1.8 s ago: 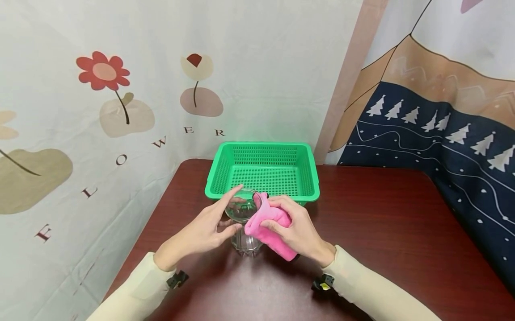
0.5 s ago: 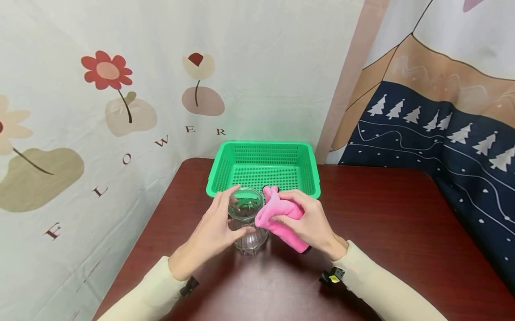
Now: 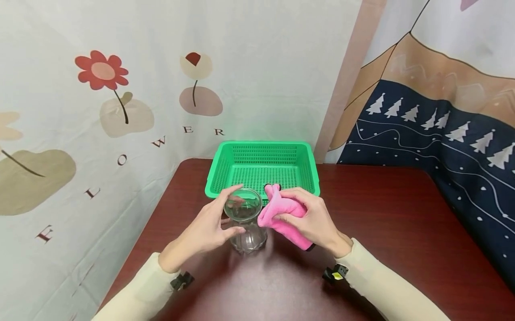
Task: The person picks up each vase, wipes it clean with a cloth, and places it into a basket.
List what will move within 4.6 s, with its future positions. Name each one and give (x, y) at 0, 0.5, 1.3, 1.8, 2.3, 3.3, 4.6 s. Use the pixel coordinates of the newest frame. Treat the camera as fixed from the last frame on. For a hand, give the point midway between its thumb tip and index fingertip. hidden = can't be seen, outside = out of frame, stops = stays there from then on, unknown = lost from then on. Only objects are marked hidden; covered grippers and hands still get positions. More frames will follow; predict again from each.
pink cloth: (284, 218) (278, 223) (273, 232) (276, 238) (278, 242) (277, 242) (273, 231)
right hand: (269, 209) (261, 213) (257, 225) (262, 238) (269, 247) (263, 239) (257, 221)

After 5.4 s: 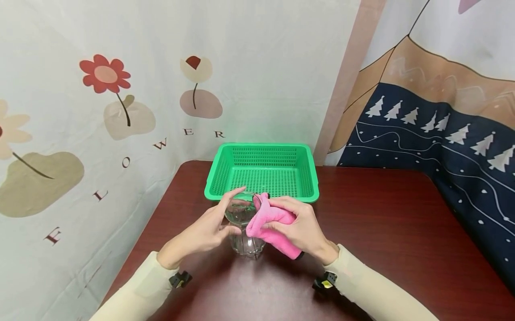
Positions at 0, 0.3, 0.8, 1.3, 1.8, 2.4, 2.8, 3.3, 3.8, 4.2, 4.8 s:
pink cloth: (272, 226) (272, 226) (272, 228) (270, 233) (272, 236) (275, 241) (276, 244) (276, 244) (275, 241) (273, 238) (270, 232)
right hand: (257, 215) (256, 216) (254, 220) (254, 225) (255, 230) (262, 240) (264, 243) (263, 243) (261, 239) (258, 232) (256, 222)

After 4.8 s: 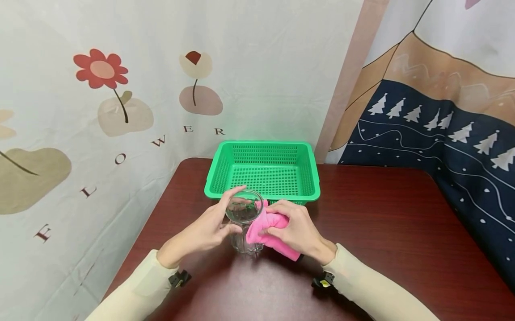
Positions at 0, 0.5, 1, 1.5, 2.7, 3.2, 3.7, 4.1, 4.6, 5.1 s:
pink cloth: (271, 231) (271, 229) (273, 225) (273, 226) (273, 232) (275, 238) (279, 245) (278, 245) (277, 244) (276, 241)
right hand: (256, 222) (258, 218) (258, 216) (258, 217) (256, 225) (259, 234) (265, 243) (263, 241) (263, 239) (261, 236)

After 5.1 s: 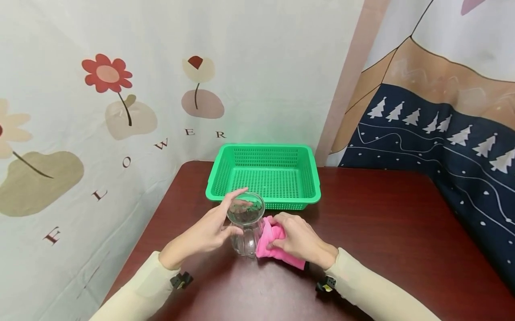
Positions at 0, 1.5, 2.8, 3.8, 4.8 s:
pink cloth: (276, 243) (275, 224) (272, 230) (277, 243) (277, 245)
right hand: (261, 237) (259, 213) (257, 222) (264, 241) (264, 242)

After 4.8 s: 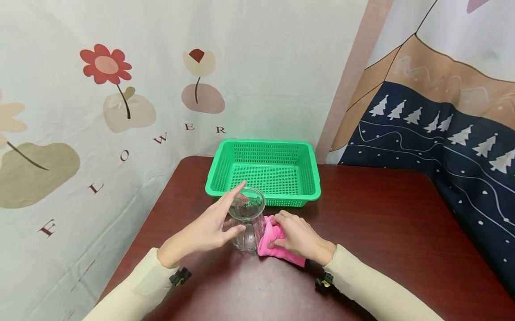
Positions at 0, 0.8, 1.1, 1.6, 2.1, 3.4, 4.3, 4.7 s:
pink cloth: (277, 242) (277, 241) (276, 239) (275, 237) (275, 233) (273, 226) (275, 223) (277, 222)
right hand: (264, 238) (262, 235) (262, 235) (260, 231) (259, 226) (259, 215) (260, 214) (263, 213)

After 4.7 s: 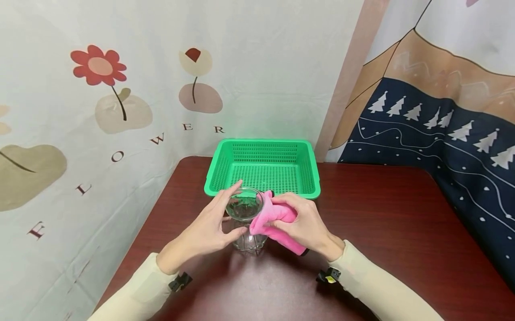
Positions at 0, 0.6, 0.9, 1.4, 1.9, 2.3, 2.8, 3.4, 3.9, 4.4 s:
pink cloth: (276, 222) (287, 219) (288, 219) (288, 219) (286, 222) (285, 222) (280, 219) (276, 220) (276, 226) (280, 233)
right hand: (262, 213) (273, 209) (274, 209) (273, 210) (271, 212) (270, 213) (266, 211) (259, 212) (258, 218) (261, 231)

